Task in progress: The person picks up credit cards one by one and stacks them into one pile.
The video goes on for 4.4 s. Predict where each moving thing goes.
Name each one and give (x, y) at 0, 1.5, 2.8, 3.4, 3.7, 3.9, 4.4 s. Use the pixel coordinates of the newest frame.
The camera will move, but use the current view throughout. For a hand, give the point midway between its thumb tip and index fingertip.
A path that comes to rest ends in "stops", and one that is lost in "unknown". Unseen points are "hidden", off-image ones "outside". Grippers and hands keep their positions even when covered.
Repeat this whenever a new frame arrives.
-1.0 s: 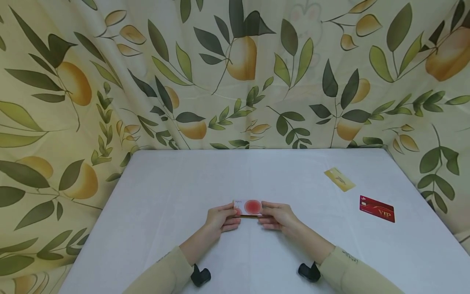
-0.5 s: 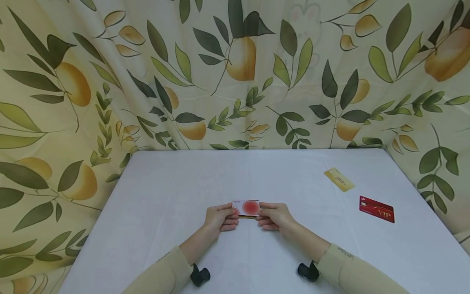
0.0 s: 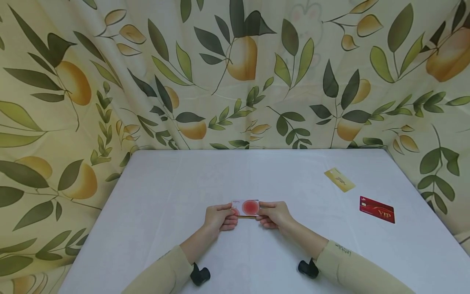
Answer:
left hand: (243, 208) (255, 204) (330, 198) (352, 200) (358, 197) stops
right hand: (266, 207) (305, 201) (406, 204) unknown

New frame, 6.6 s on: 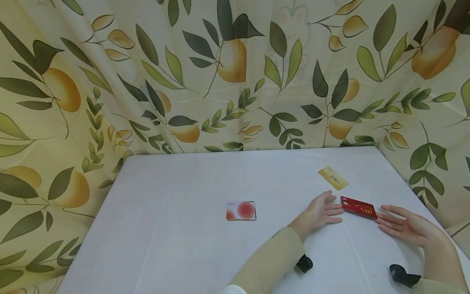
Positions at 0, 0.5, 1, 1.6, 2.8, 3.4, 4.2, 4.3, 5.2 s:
dark red VIP card: (358, 207) (356, 207) (353, 202) (343, 194) (305, 190) (279, 194) (252, 202) (248, 204) (240, 209)
left hand: (343, 194) (346, 195) (343, 194) (336, 191) (300, 189) (275, 194) (247, 202) (244, 204) (236, 211)
right hand: (394, 205) (389, 205) (380, 203) (367, 196) (329, 190) (303, 193) (273, 201) (270, 202) (260, 208)

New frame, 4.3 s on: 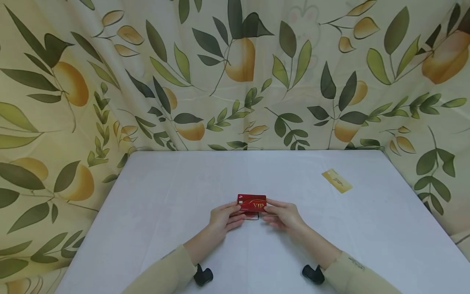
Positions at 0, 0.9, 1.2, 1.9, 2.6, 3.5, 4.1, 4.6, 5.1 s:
dark red VIP card: (252, 203) (243, 208) (243, 208) (244, 209) (244, 209) hidden hidden hidden hidden
left hand: (247, 203) (239, 210) (239, 210) (240, 211) (239, 209) (272, 195) (307, 184) (320, 178) (325, 178)
right hand: (274, 203) (263, 208) (263, 208) (264, 209) (269, 206) (320, 185) (349, 176) (364, 168) (368, 166)

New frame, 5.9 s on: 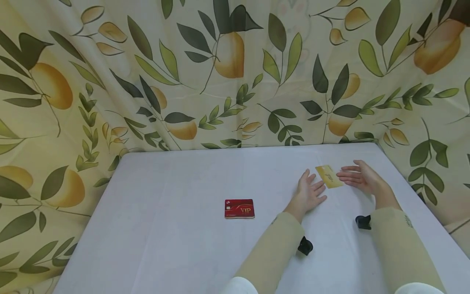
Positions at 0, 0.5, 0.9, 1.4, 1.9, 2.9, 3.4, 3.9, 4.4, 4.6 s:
gold card: (330, 176) (326, 177) (324, 179) (322, 182) (322, 185) (321, 189) (318, 189) (314, 189) (310, 193) (306, 197)
left hand: (321, 172) (319, 173) (316, 175) (313, 174) (313, 175) (315, 180) (317, 185) (314, 188) (305, 186) (301, 190)
right hand: (354, 163) (349, 169) (349, 170) (346, 172) (345, 177) (333, 182) (330, 183) (327, 183) (319, 186) (315, 189)

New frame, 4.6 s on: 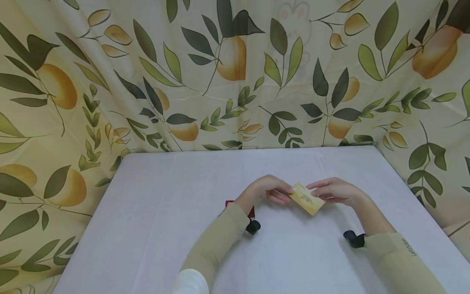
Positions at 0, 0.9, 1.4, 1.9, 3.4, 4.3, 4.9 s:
gold card: (306, 198) (299, 200) (285, 189) (274, 189) (240, 204) stops
left hand: (301, 191) (293, 195) (281, 188) (271, 189) (238, 201) (236, 205) (236, 205)
right hand: (315, 190) (311, 188) (309, 188) (298, 190) (262, 201) (260, 205) (260, 205)

